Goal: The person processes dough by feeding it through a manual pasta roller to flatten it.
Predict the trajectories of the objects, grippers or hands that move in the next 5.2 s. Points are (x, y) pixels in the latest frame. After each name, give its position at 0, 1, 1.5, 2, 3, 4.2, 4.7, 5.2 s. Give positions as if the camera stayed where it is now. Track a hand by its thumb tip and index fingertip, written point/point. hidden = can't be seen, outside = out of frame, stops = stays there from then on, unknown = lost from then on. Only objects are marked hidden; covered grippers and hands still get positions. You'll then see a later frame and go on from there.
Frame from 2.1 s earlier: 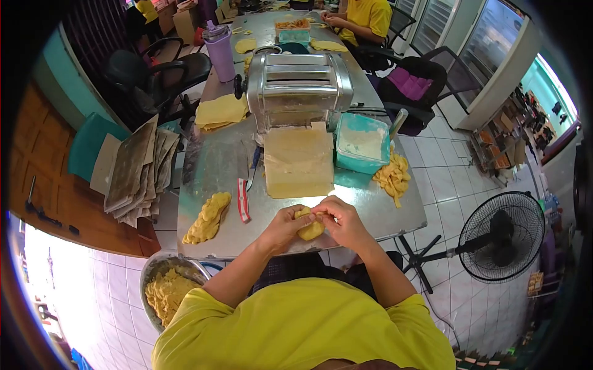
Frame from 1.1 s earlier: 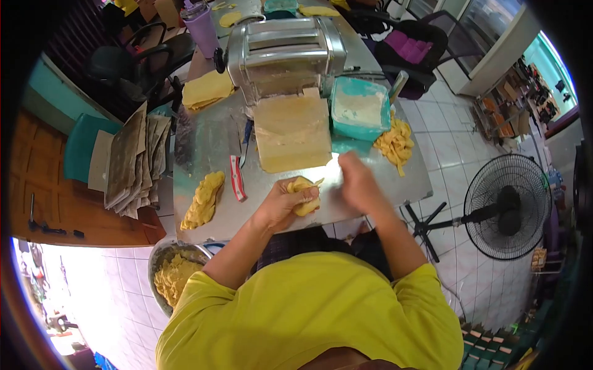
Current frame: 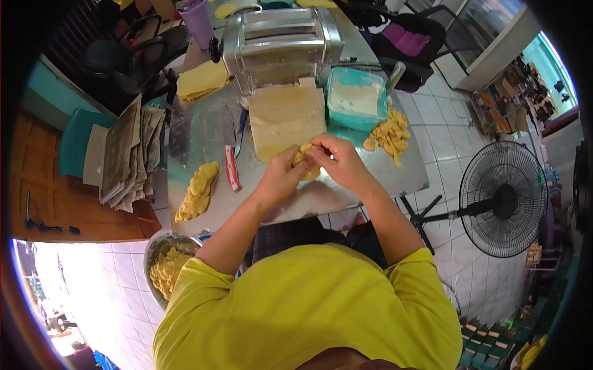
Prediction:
yellow dough piece (first): (308, 162) (279, 31) (278, 32) (274, 32) (273, 34) (280, 79) (276, 86) (278, 96)
left hand: (310, 162)/(308, 156) (271, 34)/(273, 24) (269, 36)/(273, 28) (267, 35)/(265, 25) (268, 36)/(274, 26) (280, 75)/(279, 73) (276, 90)/(278, 83) (270, 106)/(277, 99)
right hand: (311, 153)/(311, 149) (288, 27)/(281, 21) (292, 32)/(283, 30) (289, 33)/(280, 30) (281, 35)/(282, 34) (264, 35)/(272, 37) (275, 44)/(275, 37) (301, 93)/(295, 94)

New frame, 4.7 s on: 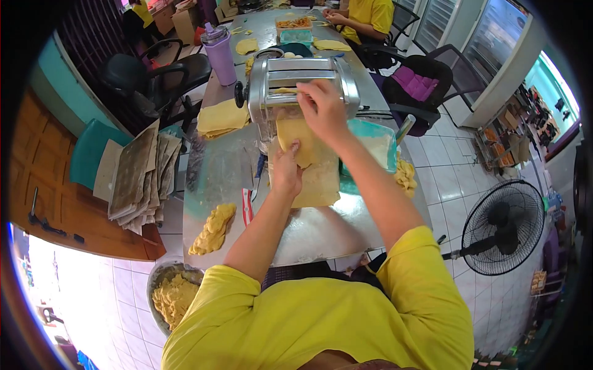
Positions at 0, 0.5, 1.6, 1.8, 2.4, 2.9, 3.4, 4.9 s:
yellow dough piece (first): (296, 137) (298, 147) (304, 210) (304, 209) (306, 214) (306, 104) (303, 73) (286, 88)
left hand: (297, 141)/(298, 134) (290, 156)/(296, 150) (294, 223)/(296, 232) (284, 215)/(294, 218) (297, 210)/(296, 207) (302, 105)/(297, 86) (295, 68)/(292, 59) (307, 131)/(304, 124)
right hand: (299, 99)/(299, 91) (319, 146)/(313, 146) (319, 225)/(316, 218) (327, 215)/(321, 210) (316, 211)/(317, 206) (321, 82)/(319, 79) (313, 61)/(314, 59) (290, 90)/(302, 88)

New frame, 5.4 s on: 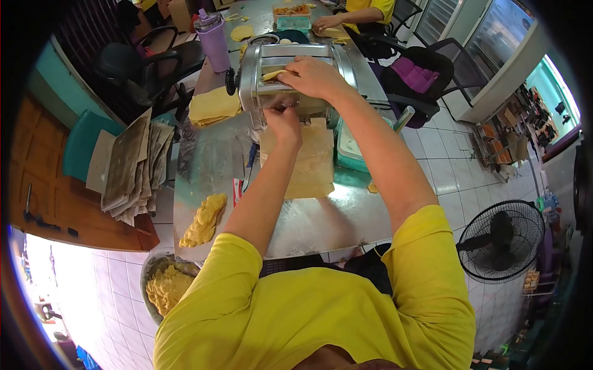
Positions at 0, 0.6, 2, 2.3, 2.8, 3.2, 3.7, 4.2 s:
yellow dough piece (first): (276, 76) (293, 97) (293, 132) (292, 139) (294, 163) (296, 174) (253, 167) (213, 85)
left hand: (292, 103)/(281, 97) (288, 107)/(280, 105) (279, 148)/(279, 148) (278, 157)/(277, 158) (281, 178)/(270, 174) (281, 189)/(281, 180) (239, 156)/(227, 136) (195, 73)/(195, 58)
right hand: (282, 77)/(289, 74) (286, 73)/(285, 73) (310, 143)/(311, 141) (310, 158)/(313, 154) (309, 182)/(311, 173) (316, 195)/(313, 191) (313, 215)/(310, 198) (338, 217)/(338, 207)

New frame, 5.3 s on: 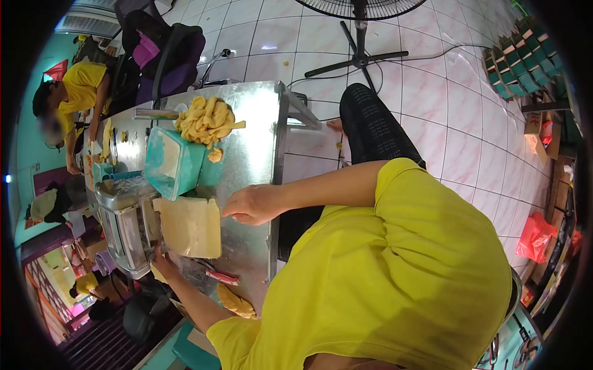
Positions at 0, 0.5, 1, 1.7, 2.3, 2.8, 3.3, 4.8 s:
pile of yellow dough scraps: (206, 121) (206, 121) (206, 121) (200, 123) (217, 188) (220, 173) (210, 169) (210, 165)
left hand: (157, 246)/(156, 243) (162, 251)/(156, 250) (238, 244)/(213, 245) (264, 211)/(246, 204) (236, 193)/(213, 189) (232, 226)/(220, 215) (231, 228)/(223, 220) (225, 238)/(210, 231)
right hand: (238, 218)/(228, 216) (234, 209)/(224, 209) (222, 184)/(214, 178) (191, 125)/(183, 108) (216, 192)/(212, 174) (213, 157)/(207, 157) (229, 174)/(200, 169) (223, 224)/(224, 220)

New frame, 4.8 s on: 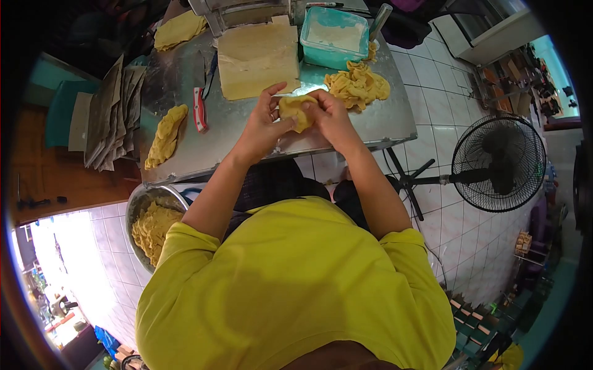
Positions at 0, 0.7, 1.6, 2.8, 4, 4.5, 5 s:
yellow dough piece (second): (296, 112) (302, 109) (296, 102) (283, 115) (250, 77) outside outside
left hand: (297, 113)/(290, 92) (295, 110)/(293, 104) (286, 96)/(283, 87) (279, 113)/(276, 103) (240, 76)/(244, 78) (211, 28)/(200, 24) (226, 18)/(228, 10)
right hand: (300, 106)/(300, 105) (304, 102)/(301, 98) (305, 110)/(303, 113) (278, 112)/(276, 100) (246, 67)/(248, 65) outside outside

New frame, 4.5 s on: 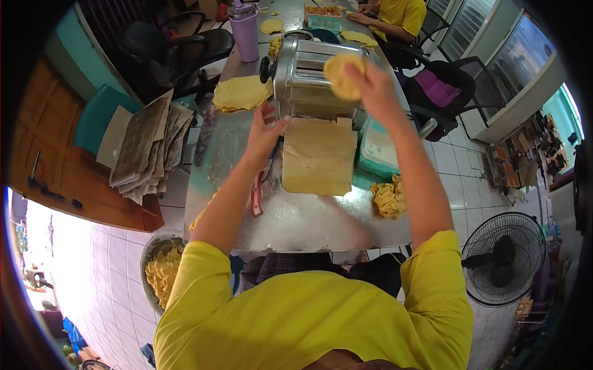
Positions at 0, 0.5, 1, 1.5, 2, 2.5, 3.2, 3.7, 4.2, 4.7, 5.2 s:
yellow dough piece (second): (345, 76) (346, 55) (337, 59) (329, 66) (331, 67) (327, 65) (328, 68) (321, 72) (329, 101) (328, 117) (324, 125)
left hand: (287, 118)/(273, 106) (297, 106)/(297, 97) (297, 104)/(297, 99) (312, 77)/(308, 44) (324, 72)/(327, 65) (324, 72)/(331, 62) (325, 71)/(321, 66) (333, 122)/(324, 112) (323, 100)/(316, 95) (319, 105)/(314, 101) (316, 122)/(318, 115)
right hand: (345, 68)/(350, 75) (347, 43)/(355, 56) (335, 54)/(341, 52) (333, 66)/(335, 56) (335, 74)/(338, 68) (339, 69)/(338, 64) (334, 70)/(335, 69) (329, 73)/(334, 71) (339, 74)/(331, 70) (340, 75)/(321, 74) (341, 75)/(332, 76)

